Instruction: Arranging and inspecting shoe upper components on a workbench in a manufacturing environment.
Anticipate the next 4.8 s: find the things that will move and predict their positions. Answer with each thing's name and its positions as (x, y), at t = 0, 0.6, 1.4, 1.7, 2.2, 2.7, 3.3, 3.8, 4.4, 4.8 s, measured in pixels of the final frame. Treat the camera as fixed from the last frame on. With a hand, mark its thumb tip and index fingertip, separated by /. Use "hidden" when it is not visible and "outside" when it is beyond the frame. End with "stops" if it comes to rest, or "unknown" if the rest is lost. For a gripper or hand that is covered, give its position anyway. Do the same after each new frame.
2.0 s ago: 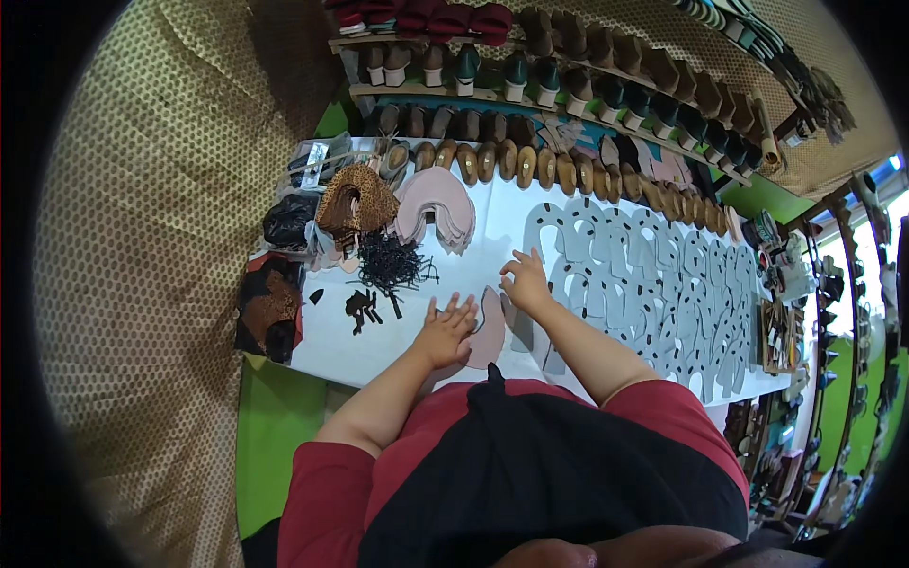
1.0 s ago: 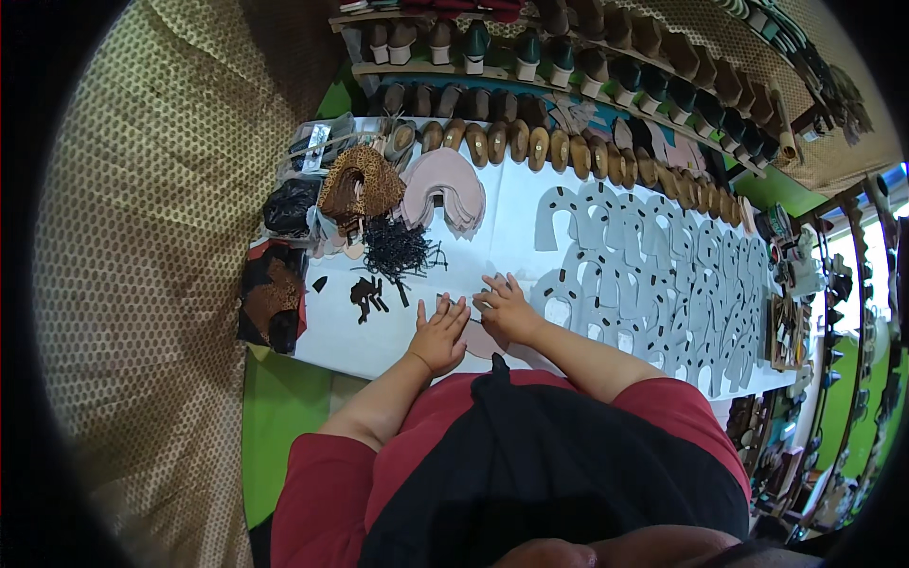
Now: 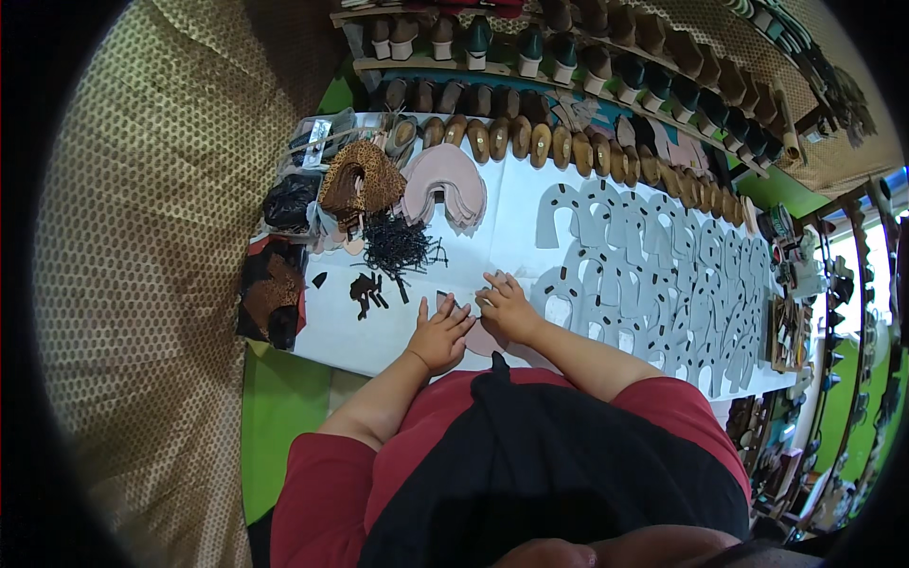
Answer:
left hand: (461, 342)/(473, 320) (457, 333)/(456, 304) (456, 331)/(461, 306) (456, 332)/(460, 308) (456, 331)/(460, 308) (458, 333)/(464, 313) stops
right hand: (488, 316)/(480, 305) (489, 323)/(485, 317) (472, 322)/(472, 319) (471, 321)/(473, 317) (476, 330)/(474, 325) (483, 336)/(472, 322) (486, 319)/(485, 317) (485, 319)/(477, 303) (483, 319)/(483, 316) (483, 323)/(481, 318)

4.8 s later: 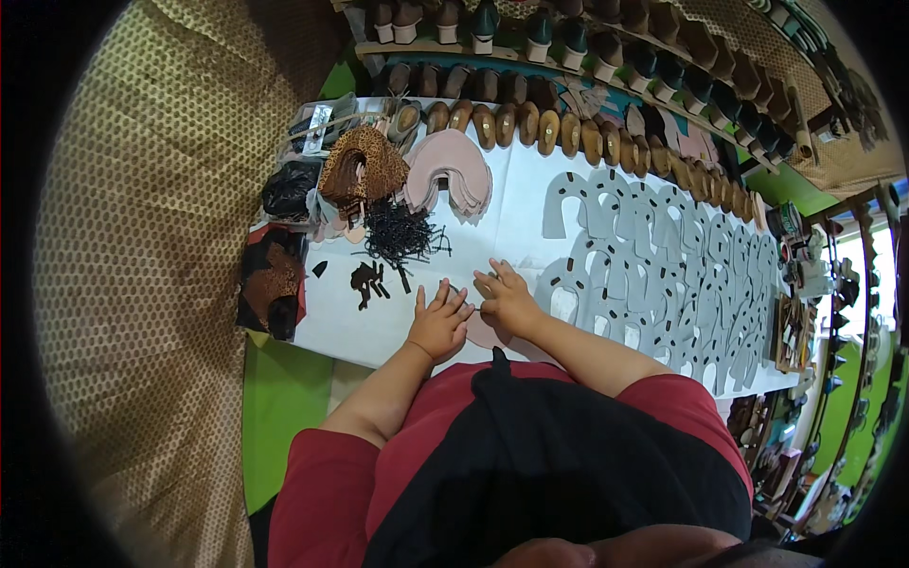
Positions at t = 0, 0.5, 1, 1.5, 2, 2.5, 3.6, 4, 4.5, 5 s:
left hand: (463, 327)/(471, 308) (465, 328)/(478, 310) (465, 327)/(478, 311) (465, 327)/(478, 311) (465, 327)/(478, 311) (465, 327)/(477, 311) (466, 327)/(479, 311) (466, 326)/(478, 310) (467, 324)/(471, 288) (451, 322)/(445, 279)
right hand: (487, 314)/(485, 309) (498, 308)/(492, 303) (498, 306)/(484, 287) (498, 305)/(481, 285) (496, 309)/(492, 301) (491, 305)/(478, 289) (500, 314)/(494, 306) (505, 309)/(497, 300) (494, 304)/(489, 288) (455, 280)/(455, 244)

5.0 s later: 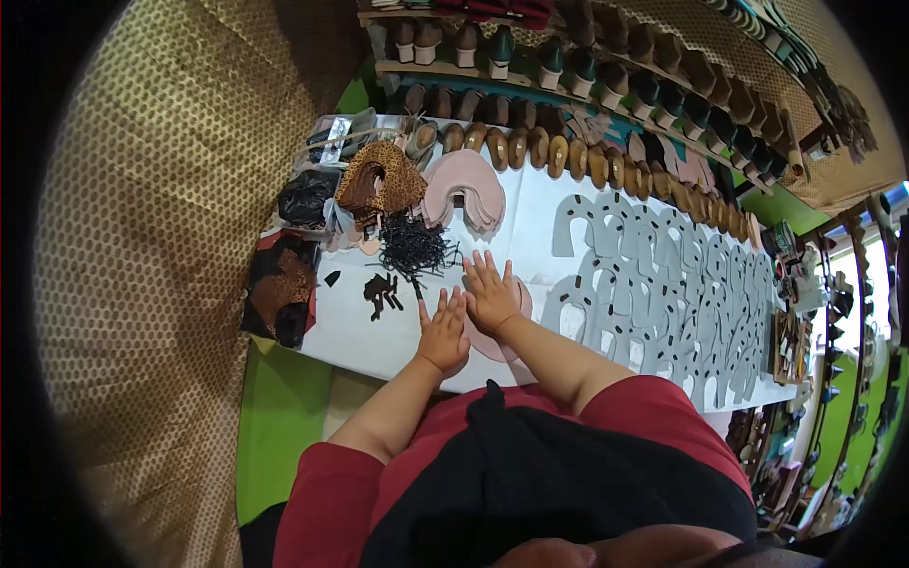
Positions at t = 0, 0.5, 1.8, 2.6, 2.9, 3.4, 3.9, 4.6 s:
pink U-shaped shoe upper piece: (493, 344) (493, 344) (493, 344) (493, 344) (493, 344) (510, 339) stops
left hand: (462, 337)/(458, 294) (365, 331)/(351, 291) unknown

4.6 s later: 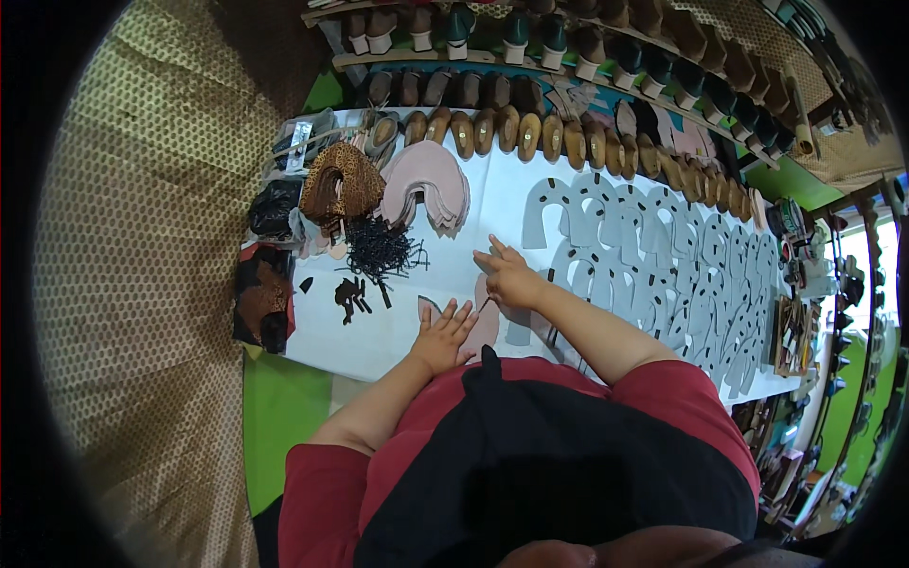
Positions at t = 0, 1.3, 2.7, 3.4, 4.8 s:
left hand: (474, 354)/(475, 314) (473, 348)/(477, 313) (456, 348)/(463, 317) (457, 347)/(466, 318) unknown
right hand: (495, 296)/(493, 292) (493, 283)/(487, 275) (485, 330)/(472, 318) (493, 296)/(482, 291) (487, 283)/(485, 276)

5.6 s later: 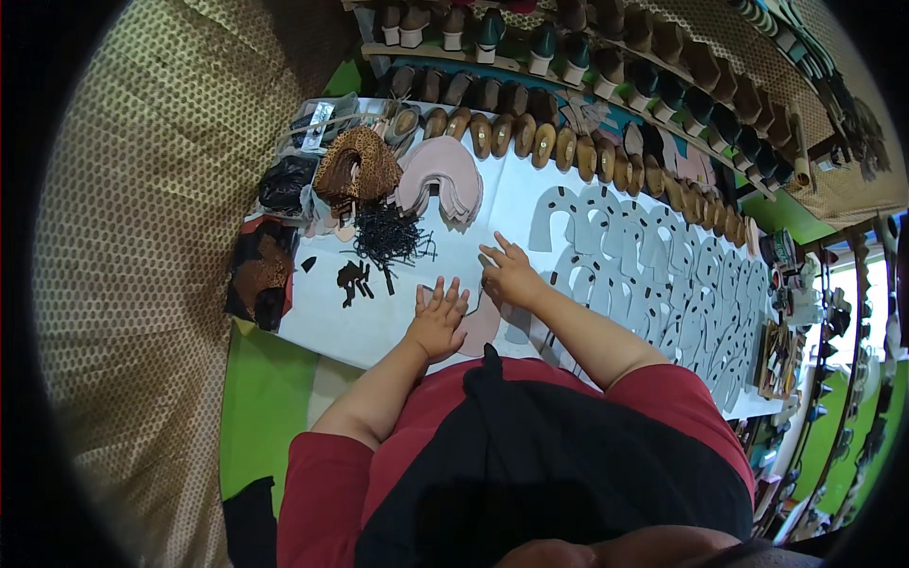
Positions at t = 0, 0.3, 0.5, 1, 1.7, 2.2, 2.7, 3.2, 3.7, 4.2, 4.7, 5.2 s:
right hand: (492, 286)/(488, 279) (490, 309)/(480, 302) (491, 317)/(482, 309) (495, 317)/(484, 306) (499, 284)/(491, 278) (491, 279)/(492, 272) (493, 272)/(493, 263) (495, 285)/(491, 285) (485, 284)/(474, 269) (480, 284)/(471, 268) (487, 280)/(483, 272) (492, 322)/(477, 304)

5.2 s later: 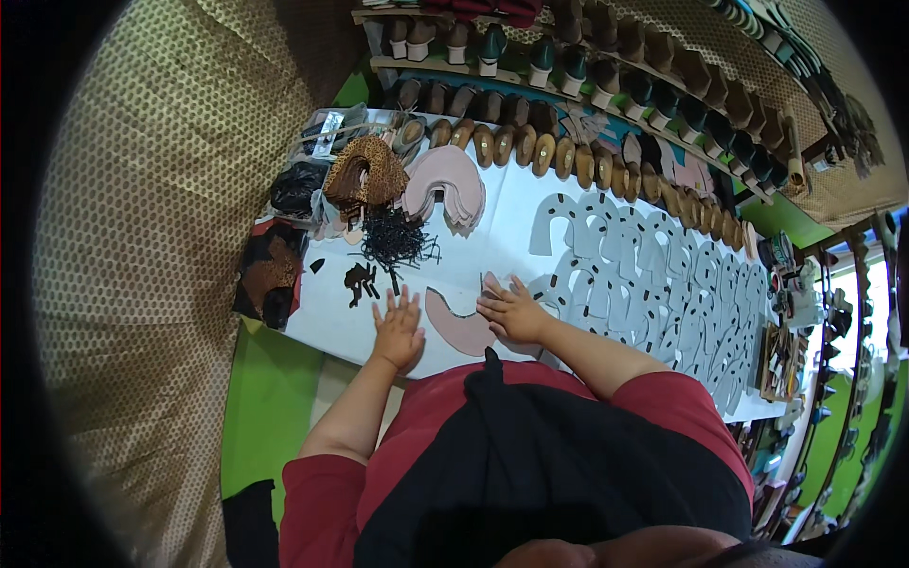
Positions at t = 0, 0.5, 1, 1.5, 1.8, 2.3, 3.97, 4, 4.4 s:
pink U-shaped shoe upper piece: (469, 335) (469, 335) (469, 336) (477, 334) stops
left hand: (420, 332)/(414, 294) (390, 325)/(374, 292) (393, 327)/(379, 294) (463, 327)/(469, 290) (474, 332)/(484, 307) (476, 320)/(486, 303) (478, 313)/(489, 303) (478, 313)/(488, 303) unknown
right hand: (493, 325)/(478, 308) (496, 326)/(482, 306) (493, 286)/(481, 275) (489, 302)/(485, 267) (488, 286)/(492, 255) (485, 283)/(481, 277) (503, 273)/(502, 267) (502, 274)/(501, 268) (496, 285)/(488, 277)

